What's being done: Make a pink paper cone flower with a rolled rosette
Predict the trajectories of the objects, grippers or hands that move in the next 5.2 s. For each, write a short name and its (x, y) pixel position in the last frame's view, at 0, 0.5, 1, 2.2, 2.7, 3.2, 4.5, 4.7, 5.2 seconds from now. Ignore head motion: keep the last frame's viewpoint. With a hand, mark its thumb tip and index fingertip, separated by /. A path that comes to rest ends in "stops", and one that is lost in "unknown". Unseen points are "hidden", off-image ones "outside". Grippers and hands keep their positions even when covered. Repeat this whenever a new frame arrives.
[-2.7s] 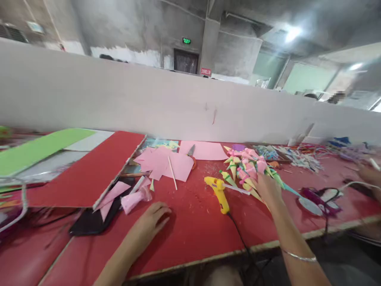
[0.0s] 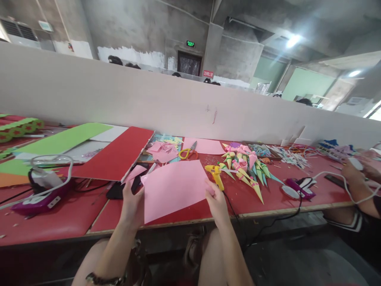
pink paper sheet: (176, 189) (166, 179) (162, 162) (177, 183) (181, 182) (179, 185) (177, 187) stops
right hand: (204, 190)/(202, 179) (179, 181)/(173, 177) (165, 186)/(160, 186) (180, 180)/(180, 174) (182, 181)/(182, 177) (182, 181)/(183, 174) (180, 182)/(179, 178) (179, 183)/(178, 179) (187, 176)/(187, 185)

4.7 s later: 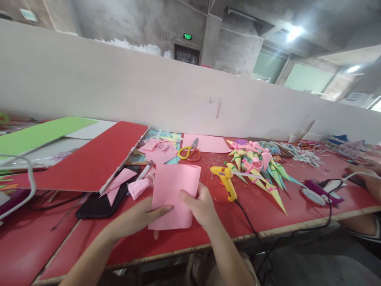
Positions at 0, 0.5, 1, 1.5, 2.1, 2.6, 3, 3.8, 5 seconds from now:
pink paper sheet: (174, 196) (173, 198) (168, 207) (168, 206) (170, 204) (164, 203) (160, 199) (160, 195) (157, 186)
left hand: (175, 208)/(168, 229) (172, 209)/(168, 223) (169, 220)/(162, 232) (168, 213)/(161, 232) (168, 211)/(168, 218) (163, 208)/(166, 207) (160, 205)/(158, 215) (161, 204)/(160, 212) (160, 194)/(154, 209)
right hand: (180, 192)/(178, 186) (190, 183)/(191, 195) (196, 180)/(198, 193) (195, 180)/(195, 193) (187, 186)/(194, 202) (181, 191)/(192, 208) (176, 197)/(190, 212) (171, 204)/(188, 217) (169, 210)/(182, 231)

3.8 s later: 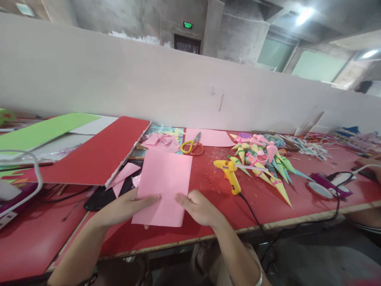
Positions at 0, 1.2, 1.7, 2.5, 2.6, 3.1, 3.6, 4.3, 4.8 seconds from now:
pink paper sheet: (163, 188) (160, 179) (153, 172) (151, 218) (156, 221) (162, 222) (168, 209) (169, 216) (164, 225)
left hand: (164, 197)/(163, 204) (163, 187)/(158, 202) (157, 184)/(157, 191) (174, 192)/(176, 192) (173, 192)/(174, 195) (164, 191)/(161, 200) (145, 184)/(145, 191) (173, 191)/(170, 196) (173, 195)/(165, 206)
right hand: (175, 197)/(191, 209) (173, 202)/(186, 223) (179, 191)/(182, 207) (176, 193)/(177, 202) (175, 192)/(177, 201) (181, 187)/(184, 198) (193, 179)/(196, 190) (189, 183)/(185, 190) (190, 190)/(186, 195)

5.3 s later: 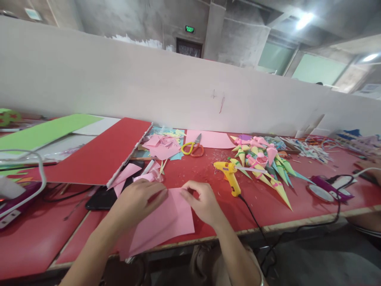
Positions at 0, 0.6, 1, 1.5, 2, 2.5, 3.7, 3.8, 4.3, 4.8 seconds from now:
pink paper sheet: (161, 222) (169, 217) (169, 205) (161, 200) (157, 201) (168, 217) (162, 212) (166, 210) (169, 224) (165, 220)
left hand: (166, 191)/(161, 201) (163, 187)/(161, 195) (142, 179)/(140, 188) (133, 171)/(135, 173) (143, 174)/(141, 175) (167, 185)/(165, 190) unknown
right hand: (180, 191)/(181, 199) (186, 183)/(191, 197) (196, 178)/(199, 191) (193, 179)/(192, 191) (184, 188)/(180, 186) (182, 192)/(177, 193) (184, 193)/(182, 197) (183, 192)/(180, 197) (178, 194)/(176, 202) (179, 193)/(178, 200)

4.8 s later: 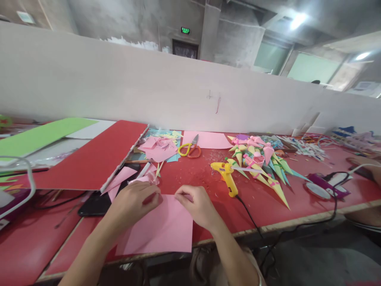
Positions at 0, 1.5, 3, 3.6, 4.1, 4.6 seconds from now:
pink paper sheet: (161, 225) (164, 232) (170, 234) (162, 223) (171, 216) (171, 189)
left hand: (156, 194)/(154, 201) (167, 195)/(167, 202) (167, 200)/(159, 212) (155, 198)/(152, 203) (150, 188)/(142, 201) (152, 192)/(148, 197)
right hand: (176, 196)/(174, 204) (174, 198)/(174, 206) (177, 203)/(175, 207) (198, 185)/(193, 188) (186, 188)/(184, 195) (197, 178)/(192, 183)

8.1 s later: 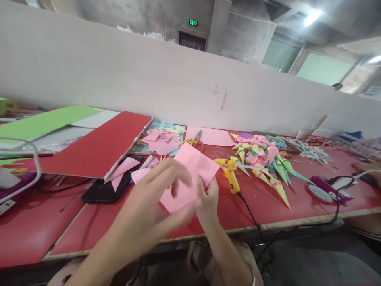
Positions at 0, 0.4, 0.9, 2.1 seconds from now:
pink paper sheet: (189, 173) (175, 180) (175, 198) (172, 188)
right hand: (196, 177)/(195, 171) (174, 204)/(179, 174) (169, 211)/(182, 184) (193, 174)/(188, 174)

